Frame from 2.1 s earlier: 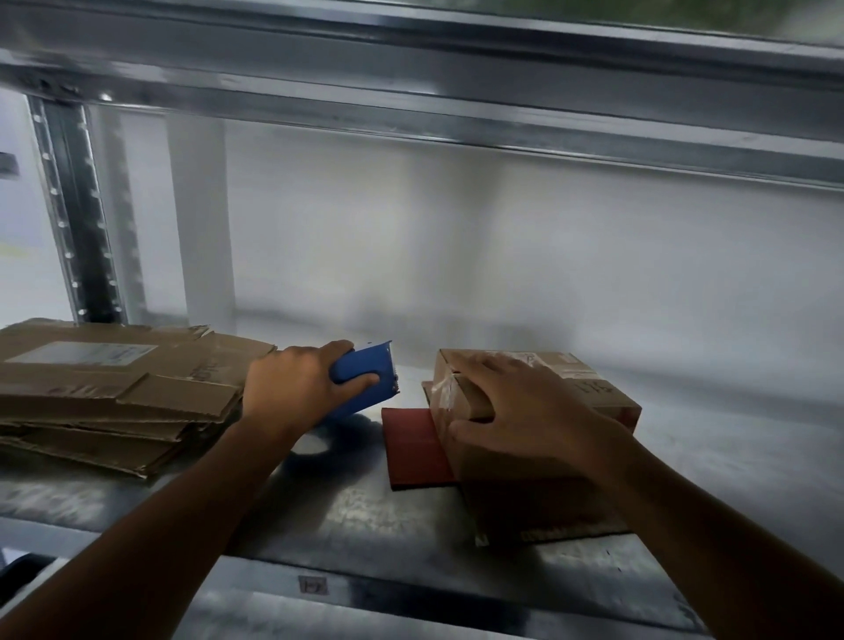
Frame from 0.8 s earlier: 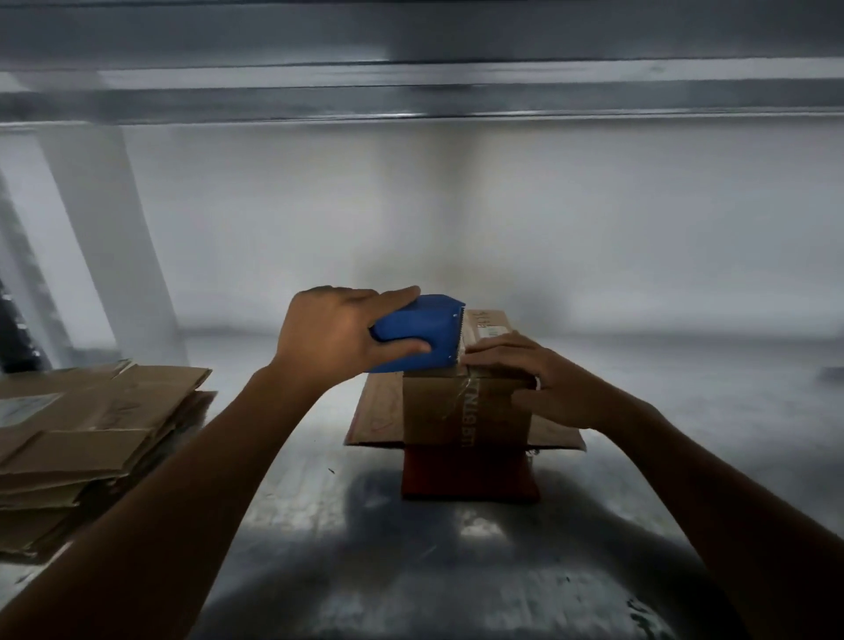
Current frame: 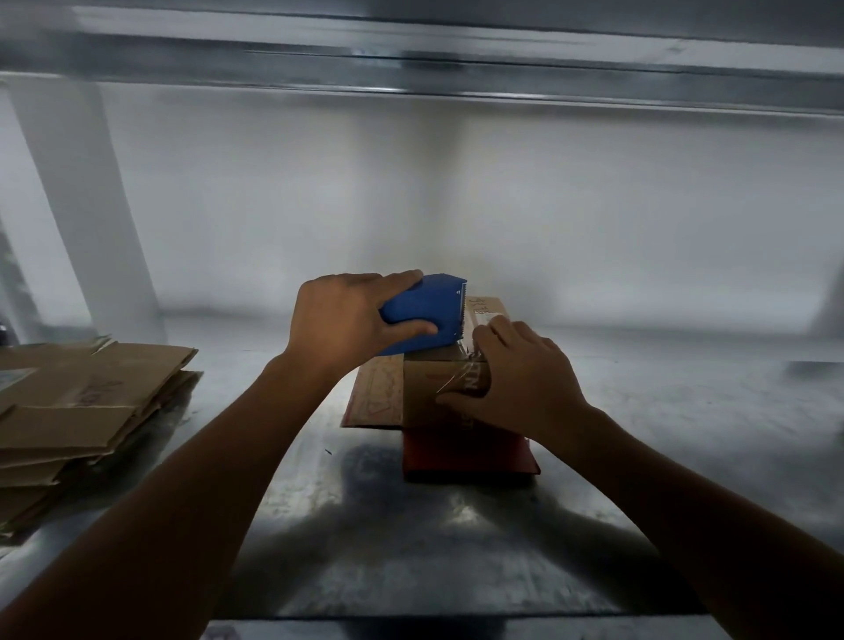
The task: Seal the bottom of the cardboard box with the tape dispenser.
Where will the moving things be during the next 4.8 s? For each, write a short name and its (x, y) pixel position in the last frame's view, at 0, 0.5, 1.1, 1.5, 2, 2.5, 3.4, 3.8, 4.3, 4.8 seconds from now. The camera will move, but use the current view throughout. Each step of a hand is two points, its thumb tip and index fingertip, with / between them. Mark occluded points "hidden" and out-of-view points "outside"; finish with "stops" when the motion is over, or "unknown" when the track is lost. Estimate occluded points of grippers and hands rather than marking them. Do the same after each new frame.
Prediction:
blue tape dispenser: (411, 315) (416, 317) (414, 317) (431, 321) (428, 321) (426, 322) (426, 328) (437, 329) (405, 320) (397, 330)
left hand: (427, 322)/(411, 271) (434, 325)/(418, 271) (434, 324)/(414, 272) (445, 329)/(433, 272) (438, 324)/(439, 276) (437, 329)/(437, 277) (430, 339)/(429, 283) (449, 344)/(440, 287) (423, 327)/(408, 276) (409, 339)/(404, 278)
right hand: (438, 392)/(478, 347) (427, 381)/(475, 339) (438, 370)/(478, 350) (504, 325)/(492, 310) (495, 318)/(487, 291) (489, 327)/(476, 316) (487, 321)/(483, 312) (509, 312)/(504, 314) (529, 327)/(524, 327) (534, 345)/(528, 348)

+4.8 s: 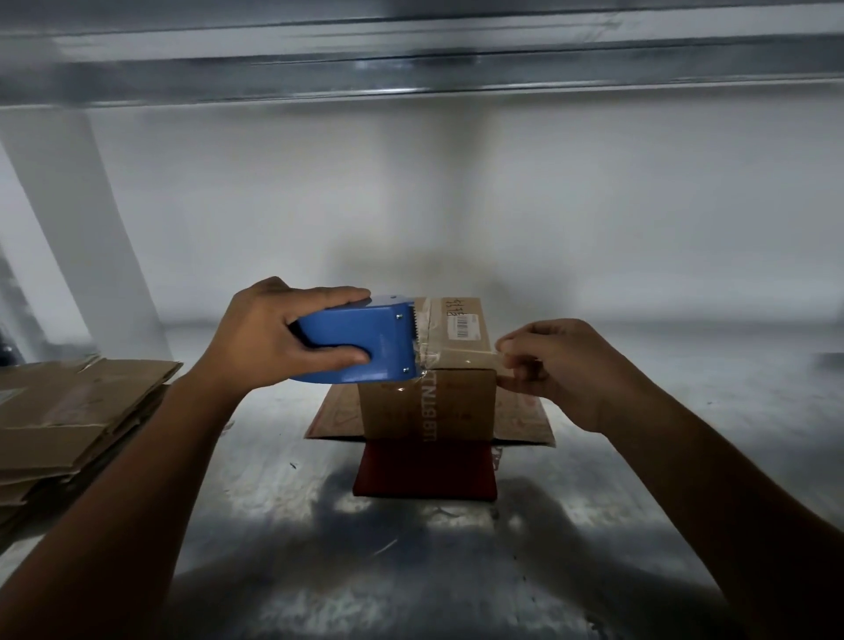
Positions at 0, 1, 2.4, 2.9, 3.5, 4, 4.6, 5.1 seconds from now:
blue tape dispenser: (350, 342) (345, 343) (272, 354) (271, 342) (273, 350) (273, 355) (267, 363) (292, 352)
left hand: (359, 352)/(357, 287) (354, 350)/(351, 289) (295, 356)/(312, 309) (298, 339)/(313, 293) (298, 345)/(310, 300) (297, 351)/(310, 308) (309, 356)/(295, 328) (320, 346)/(281, 321)
right hand: (502, 351)/(496, 354) (495, 361)/(491, 358) (452, 360)/(427, 331) (409, 347)/(406, 328) (401, 372)/(368, 337) (381, 364)/(373, 324) (378, 366)/(366, 336) (376, 378)/(371, 339)

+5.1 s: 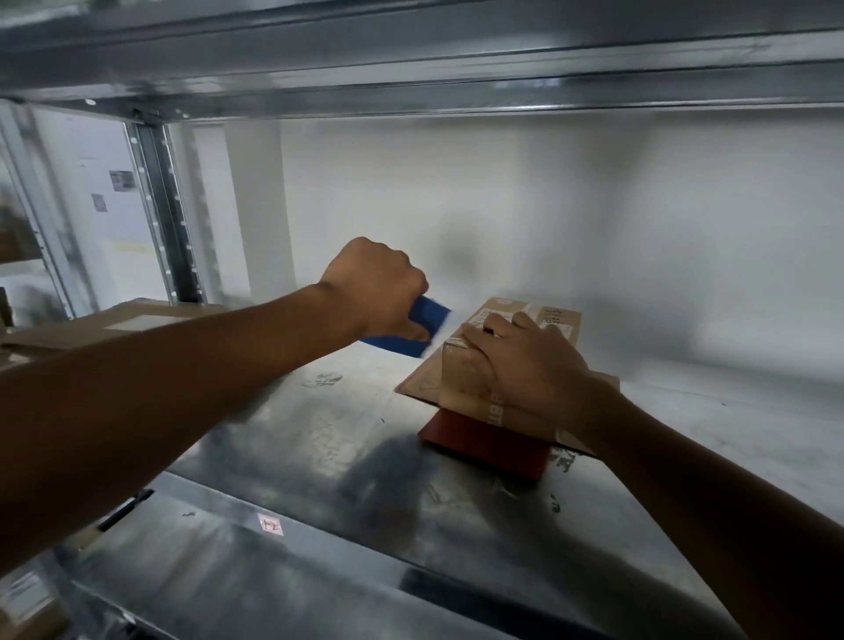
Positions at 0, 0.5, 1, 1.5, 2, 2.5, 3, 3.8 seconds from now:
blue tape dispenser: (400, 326) (404, 308) (402, 302) (409, 300) (406, 301) (426, 303) (430, 321) (443, 325)
small cardboard box with red flap: (508, 376) (519, 376) (526, 384) (535, 386) (517, 390) (537, 385) (571, 403) (557, 410)
left hand: (423, 326)/(396, 299) (430, 304)/(404, 283) (431, 297)/(404, 273) (437, 294)/(411, 270) (431, 294)/(408, 263) (452, 295)/(428, 262) (459, 317)/(436, 282) (472, 326)/(453, 285)
right hand: (466, 363)/(467, 330) (491, 381)/(453, 338) (500, 382)/(487, 373) (495, 387)/(500, 341) (546, 387)/(518, 345) (543, 371)/(536, 341) (556, 407)/(578, 373) (471, 383)/(536, 339)

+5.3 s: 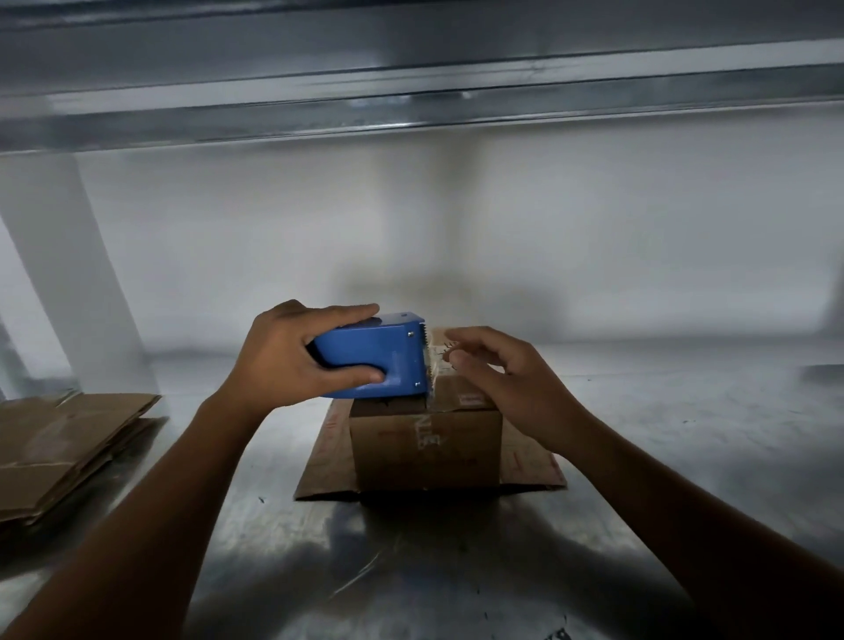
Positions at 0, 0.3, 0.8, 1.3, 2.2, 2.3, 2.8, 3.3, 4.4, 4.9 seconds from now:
blue tape dispenser: (365, 356) (379, 364) (389, 367) (392, 373) (304, 364) (302, 376) (287, 399) (300, 412) (313, 405) (304, 410)
left hand: (379, 368)/(370, 305) (392, 380)/(380, 318) (403, 384)/(391, 316) (406, 390)/(394, 321) (329, 375)/(319, 304) (325, 391)/(324, 320) (309, 412)/(323, 356) (324, 420)/(335, 369) (335, 411)/(343, 353) (327, 414)/(328, 358)
right hand: (455, 351)/(444, 329) (451, 356)/(437, 329) (456, 362)/(440, 344) (468, 349)/(446, 355) (527, 350)/(521, 364) (526, 364)/(518, 375) (510, 386)/(500, 391) (509, 391)/(508, 380) (431, 396)/(411, 358) (431, 399)/(404, 353)

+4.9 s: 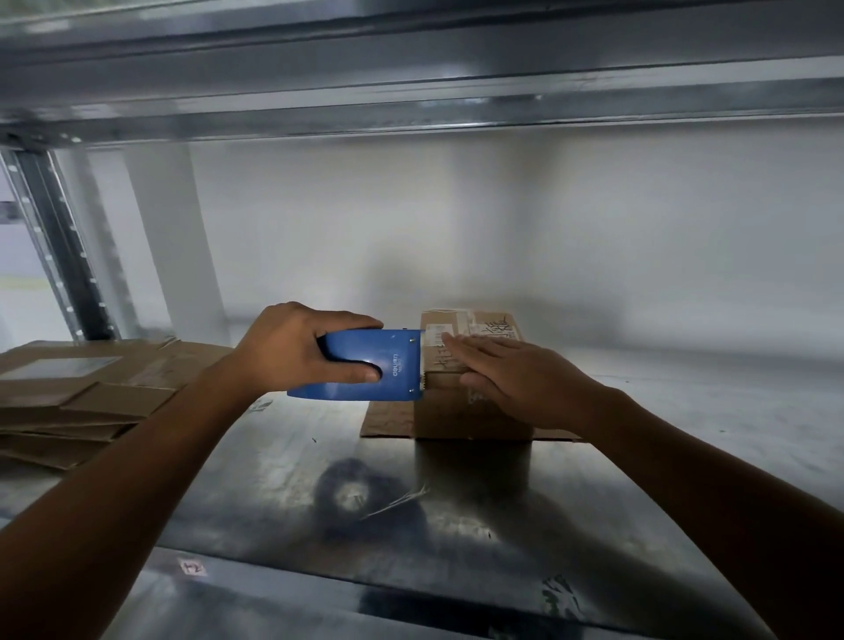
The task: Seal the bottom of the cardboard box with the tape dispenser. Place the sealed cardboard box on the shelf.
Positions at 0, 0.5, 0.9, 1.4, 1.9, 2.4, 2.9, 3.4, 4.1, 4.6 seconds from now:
blue tape dispenser: (356, 364) (336, 361) (304, 367) (313, 376) (345, 361) (295, 377) (232, 392) (243, 426) (233, 415) (233, 415)
small cardboard box with red flap: (472, 379) (472, 379) (472, 379) (472, 379) (472, 379) (472, 379) (472, 379) (472, 379) (417, 386) (422, 382)
left hand: (375, 368)/(379, 325) (359, 366)/(371, 315) (334, 367)/(350, 325) (359, 372)/(360, 345) (384, 358)/(358, 335) (325, 361)/(303, 336) (257, 370)/(243, 352) (284, 379)/(262, 376) (405, 352)/(397, 332) (403, 356)/(382, 323)
right hand: (464, 371)/(446, 330) (462, 369)/(446, 329) (460, 369)/(434, 347) (421, 368)/(410, 333) (423, 373)/(424, 341) (409, 367)/(404, 343) (369, 377)/(339, 357) (362, 378)/(344, 332) (429, 365)/(434, 342) (451, 360)/(488, 329)

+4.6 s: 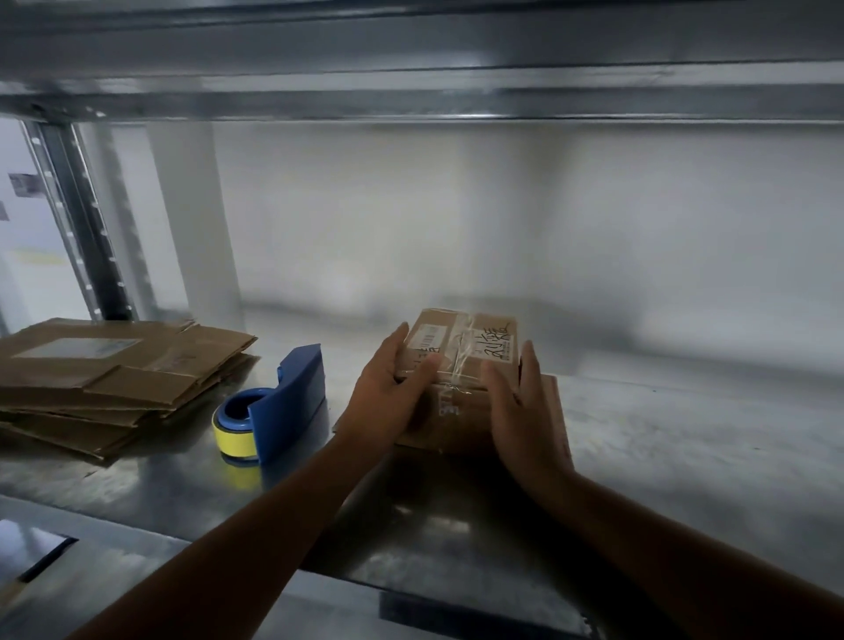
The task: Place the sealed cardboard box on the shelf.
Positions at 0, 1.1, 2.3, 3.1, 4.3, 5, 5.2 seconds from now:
small cardboard box with red flap: (456, 383) (464, 381) (509, 335) (491, 391) (475, 402) stops
left hand: (436, 354)/(413, 318) (527, 361)/(475, 328) (481, 276)/(469, 280) (454, 280)/(436, 264) (439, 414)/(401, 347) (456, 402)/(424, 358) (454, 390)/(415, 350)
right hand: (485, 361)/(523, 330) (573, 372)/(572, 337) (527, 256)/(559, 190) (535, 283)/(508, 282) (485, 473)/(516, 349) (509, 384)/(538, 341) (521, 389)/(543, 370)

